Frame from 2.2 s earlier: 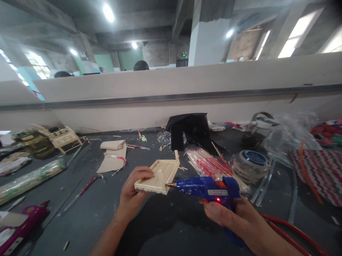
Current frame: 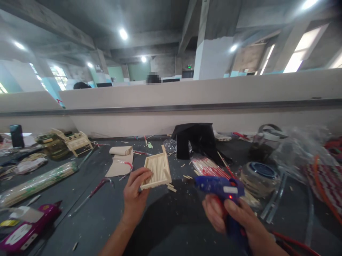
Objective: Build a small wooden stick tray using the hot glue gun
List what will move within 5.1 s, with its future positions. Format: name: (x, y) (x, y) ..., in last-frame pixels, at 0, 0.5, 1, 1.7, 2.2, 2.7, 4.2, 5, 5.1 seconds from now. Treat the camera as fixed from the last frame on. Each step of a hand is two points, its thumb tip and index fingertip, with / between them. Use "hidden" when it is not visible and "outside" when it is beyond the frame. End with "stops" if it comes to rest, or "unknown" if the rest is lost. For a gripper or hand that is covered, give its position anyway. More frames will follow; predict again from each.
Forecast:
wooden stick tray: (158, 171) (198, 193) (197, 195) (162, 170) (161, 169) (158, 176) (167, 178) (177, 177) (179, 178)
blue hot glue gun: (223, 188) (219, 180) (216, 173) (217, 182) (232, 192) (229, 189) (219, 188) (212, 181) (214, 179)
left hand: (149, 180)/(152, 174) (179, 206)/(197, 201) (184, 184)/(192, 182) (168, 179)/(159, 165) (166, 178)/(159, 164) (163, 179)/(154, 164) (165, 181)/(163, 169) (179, 187)/(179, 175) (177, 186)/(179, 175)
right hand: (223, 201)/(220, 217) (210, 184)/(202, 182) (209, 183)/(202, 181) (210, 189)/(204, 190) (214, 196)/(211, 194) (219, 195)/(210, 199) (216, 195)/(207, 204) (200, 187)/(200, 190) (201, 186)/(202, 187)

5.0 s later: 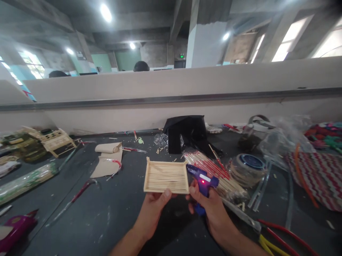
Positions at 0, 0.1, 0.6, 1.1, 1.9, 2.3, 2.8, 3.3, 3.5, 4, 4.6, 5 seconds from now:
wooden stick tray: (166, 177) (168, 178) (168, 182) (160, 230) (165, 230) stops
blue hot glue gun: (203, 178) (205, 177) (204, 178) (204, 177) (197, 179) (196, 180) (201, 193) (197, 220) (179, 239) (173, 227) (166, 240) (165, 241)
short wooden stick piece: hidden hidden hidden (161, 184) (161, 184) (159, 180) (140, 172) (127, 217) outside (125, 246) (129, 245) (128, 245)
left hand: (169, 188)/(169, 174) (166, 187)/(169, 174) (160, 181)/(156, 169) (151, 224)/(149, 204) (156, 183)/(160, 181) (158, 180)/(158, 179) (143, 174)/(143, 175) (136, 220)/(134, 219) outside/(140, 255) (133, 246)/(132, 242) (132, 243)/(132, 238) (131, 243)/(130, 238)
right hand: (190, 186)/(191, 188) (191, 185)/(193, 185) (190, 186)/(193, 185) (193, 183)/(191, 187) (191, 183)/(189, 192) (191, 186)/(188, 195) (193, 204)/(188, 202) (188, 239)/(183, 224) outside/(174, 245) (172, 243)/outside (164, 253)/(156, 248) outside/(151, 235)

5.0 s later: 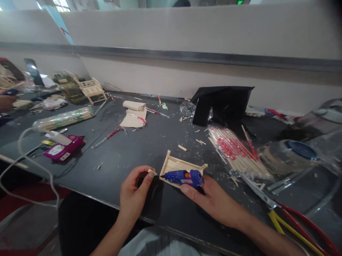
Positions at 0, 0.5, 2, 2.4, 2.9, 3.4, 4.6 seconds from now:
blue hot glue gun: (184, 178) (184, 179) (254, 147) (243, 132) (200, 126) (199, 132) (191, 144)
short wooden stick piece: (152, 172) (148, 170) (172, 144) hidden hidden hidden hidden
long translucent glue stick: (327, 194) (327, 194) (327, 194) (327, 194) (327, 194) outside (315, 165)
left hand: (153, 173)/(152, 170) (149, 171)/(148, 169) (179, 154)/(176, 149) (264, 173)/(240, 157) (209, 138)/(209, 137) (205, 150)/(208, 143) (217, 170)/(215, 165)
right hand: (182, 186)/(171, 172) (181, 186)/(171, 171) (242, 157)/(246, 155) (274, 156)/(242, 139) unknown

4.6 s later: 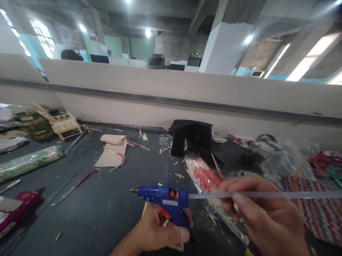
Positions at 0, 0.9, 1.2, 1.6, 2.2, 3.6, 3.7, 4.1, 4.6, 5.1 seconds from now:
blue hot glue gun: (167, 199) (171, 204) (171, 205) (172, 205) (188, 245) (172, 244) (176, 243) (195, 219) (193, 215) (188, 218)
short wooden stick piece: hidden hidden hidden hidden hidden hidden hidden outside (112, 237) (129, 233)
long translucent glue stick: (267, 195) (272, 223) (271, 225) (272, 227) hidden (258, 251) (266, 244) (278, 235) (267, 204) (256, 188)
left hand: (189, 236)/(189, 222) (191, 234)/(197, 238) (192, 234)/(197, 240) (194, 235)/(196, 239) outside outside outside outside (121, 235)/(126, 229) (129, 235)/(135, 228)
right hand: (228, 194)/(232, 200) (211, 206)/(211, 210) (210, 209)/(211, 211) (209, 209)/(211, 211) unknown

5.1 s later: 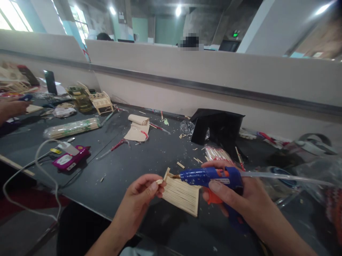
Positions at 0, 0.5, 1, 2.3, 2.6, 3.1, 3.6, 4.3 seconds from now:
blue hot glue gun: (215, 179) (211, 185) (208, 184) (217, 187) (216, 187) (214, 187) stops
short wooden stick piece: (158, 183) (163, 184) (163, 184) (170, 186) (170, 186) (169, 185) (169, 186) (167, 187)
long translucent glue stick: (289, 178) (291, 184) (289, 182) (302, 185) (302, 187) (298, 185) (295, 185) (298, 189)
left hand: (158, 184)/(162, 181) (163, 185)/(164, 182) (163, 186)/(164, 184) (169, 187)/(172, 186) (169, 188)/(172, 186) (169, 186)/(172, 185) (168, 187)/(171, 186) (165, 188)/(168, 187)
right hand: (207, 178)/(204, 169) (203, 188)/(201, 173) (201, 187)/(200, 174) (212, 189)/(213, 184) (211, 189)/(213, 184) (210, 189)/(213, 184) (210, 187)/(213, 183) (208, 189)/(208, 182)

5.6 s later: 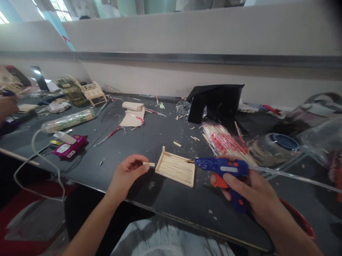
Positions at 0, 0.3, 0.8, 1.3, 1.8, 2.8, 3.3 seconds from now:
blue hot glue gun: (226, 169) (205, 170) (207, 171) (207, 171) (207, 172) (202, 172) (225, 175)
long translucent glue stick: (297, 178) (271, 175) (271, 176) (272, 177) (271, 176) (259, 176) (279, 195)
left hand: (149, 166)/(147, 162) (150, 167)/(149, 164) (154, 169)/(156, 163) (155, 169)/(159, 163) (155, 169)/(159, 164) (148, 177)/(147, 157) (147, 162)/(159, 159)
right hand: (223, 169)/(220, 159) (203, 173)/(201, 160) (205, 174)/(204, 161) (205, 175)/(203, 161) (205, 175)/(203, 161) (200, 175)/(199, 162) (218, 180)/(218, 160)

